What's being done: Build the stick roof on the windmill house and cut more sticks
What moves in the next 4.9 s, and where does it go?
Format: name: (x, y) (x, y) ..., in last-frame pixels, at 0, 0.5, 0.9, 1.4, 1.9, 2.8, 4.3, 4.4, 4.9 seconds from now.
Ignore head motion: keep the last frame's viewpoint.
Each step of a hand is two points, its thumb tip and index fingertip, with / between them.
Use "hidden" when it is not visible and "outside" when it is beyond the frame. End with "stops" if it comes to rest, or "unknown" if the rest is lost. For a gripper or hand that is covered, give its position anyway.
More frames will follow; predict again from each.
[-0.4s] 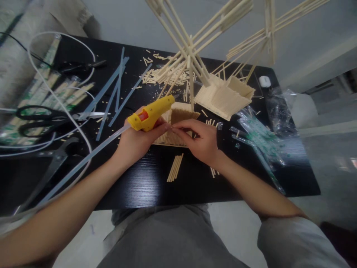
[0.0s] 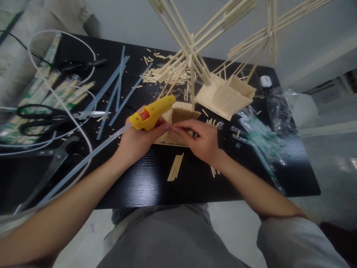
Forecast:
yellow hot glue gun: (152, 113) (152, 114) (152, 113) (153, 116) (141, 116) (123, 107) (131, 109) (134, 110) (131, 133)
short wooden stick: (180, 166) (180, 166) (180, 166) (180, 166) (180, 166) (180, 166) (180, 165) (182, 164) (187, 127)
left hand: (170, 124)/(161, 124) (170, 124)/(162, 124) (170, 124)/(161, 124) (170, 124)/(161, 123) (157, 121)/(153, 123) (145, 108)/(142, 115) (149, 111)/(145, 115) (150, 112)/(146, 116) (143, 138)/(138, 137)
right hand: (174, 129)/(173, 128) (174, 132)/(170, 133) (174, 132)/(170, 134) (182, 127)/(183, 127) (191, 126)/(194, 136) (192, 129)/(192, 134) (177, 175)/(182, 154) (179, 173)/(184, 155) (184, 132)/(188, 126)

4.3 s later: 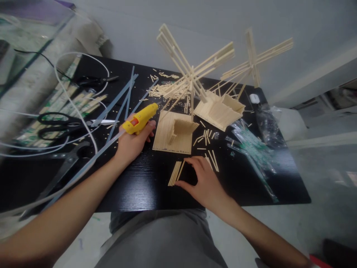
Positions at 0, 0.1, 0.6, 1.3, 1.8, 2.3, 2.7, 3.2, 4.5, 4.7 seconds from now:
yellow hot glue gun: (140, 119) (142, 120) (139, 140) (150, 160) (151, 160) (145, 160) (130, 127) (150, 119) (151, 122) (151, 122)
short wooden stick: (181, 171) (182, 170) (188, 136) (183, 136) (183, 138) (180, 138) (179, 138) (177, 139) (173, 138) (172, 138)
left hand: (156, 121)/(151, 125) (156, 122)/(152, 126) (149, 144)/(145, 143) (154, 159)/(151, 156) (156, 160)/(151, 158) (149, 162)/(150, 155) (144, 130)/(145, 131) (172, 129)/(162, 128) (172, 132)/(166, 130) (172, 133)/(166, 130)
right hand: (177, 181)/(182, 161) (179, 178)/(184, 161) (185, 140)/(189, 135) (184, 139)/(188, 137) (184, 141)/(186, 139) (182, 141)/(183, 139) (180, 141)/(180, 140) (177, 140)/(176, 139) (175, 141)/(172, 136) (174, 142)/(171, 138)

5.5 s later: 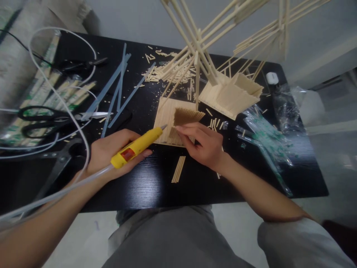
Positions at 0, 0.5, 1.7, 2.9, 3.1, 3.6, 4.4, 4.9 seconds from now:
yellow hot glue gun: (137, 147) (148, 152) (151, 151) (139, 147) (125, 135) (153, 113) (154, 115) (154, 116)
left hand: (148, 151)/(141, 142) (159, 154)/(147, 149) (161, 153)/(144, 154) (151, 153)/(139, 154) (143, 141)/(140, 142) (172, 121)/(160, 123) (173, 124)/(163, 126) (174, 124)/(164, 126)

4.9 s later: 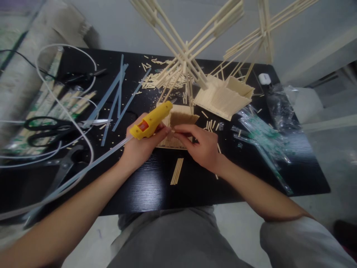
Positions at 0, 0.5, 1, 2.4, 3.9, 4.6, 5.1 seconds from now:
yellow hot glue gun: (151, 121) (151, 121) (152, 121) (144, 125) (144, 155) (147, 156) (147, 158)
short wooden stick: (180, 171) (180, 171) (180, 171) (180, 170) (185, 164) (185, 130) (182, 133)
left hand: (170, 128)/(160, 130) (171, 128)/(160, 130) (170, 128)/(160, 129) (159, 127)/(149, 127) (150, 162)/(147, 150) (148, 159)/(146, 152) (147, 156)/(144, 153)
right hand: (176, 134)/(173, 132) (177, 135)/(172, 136) (172, 136)/(174, 129) (174, 183)/(181, 157) (190, 167)/(185, 163) (186, 131)/(187, 130) (184, 135)/(185, 133)

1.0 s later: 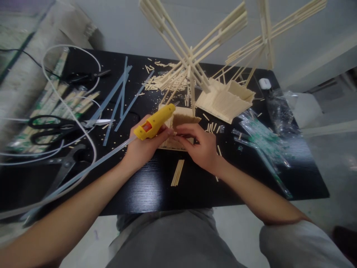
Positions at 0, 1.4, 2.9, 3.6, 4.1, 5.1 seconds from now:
yellow hot glue gun: (155, 122) (147, 126) (145, 156) (148, 157) (149, 158) (137, 154)
short wooden stick: (181, 173) (181, 172) (186, 165) (187, 132) (184, 135) (181, 137)
left hand: (173, 129)/(162, 130) (161, 128)/(152, 128) (152, 163)/(148, 151) (149, 160)/(147, 152) (148, 157)/(145, 153) unknown
right hand: (174, 137)/(176, 130) (175, 184)/(182, 159) (190, 169)/(186, 165) (187, 133)/(189, 132) (185, 137)/(186, 135) (181, 139)/(179, 138)

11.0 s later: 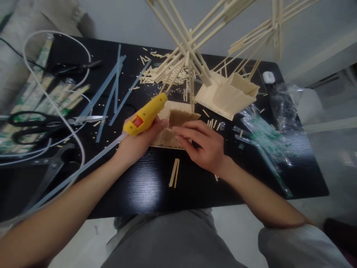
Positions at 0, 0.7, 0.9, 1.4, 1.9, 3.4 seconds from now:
yellow hot glue gun: (146, 115) (135, 112) (135, 111) (125, 111) (142, 152) (132, 147)
short wooden stick: (177, 173) (178, 172) (181, 171) (190, 127) (186, 131) (178, 134)
left hand: (167, 121)/(158, 127) (152, 114)/(148, 119) (151, 113)/(149, 119) (137, 118)/(141, 124) (145, 157)/(147, 152) (141, 149)/(140, 148)
right hand: (181, 137)/(174, 130) (174, 184)/(177, 159) (179, 175)/(178, 160) (188, 130)/(190, 120) (185, 136)/(189, 129) (181, 137)/(180, 133)

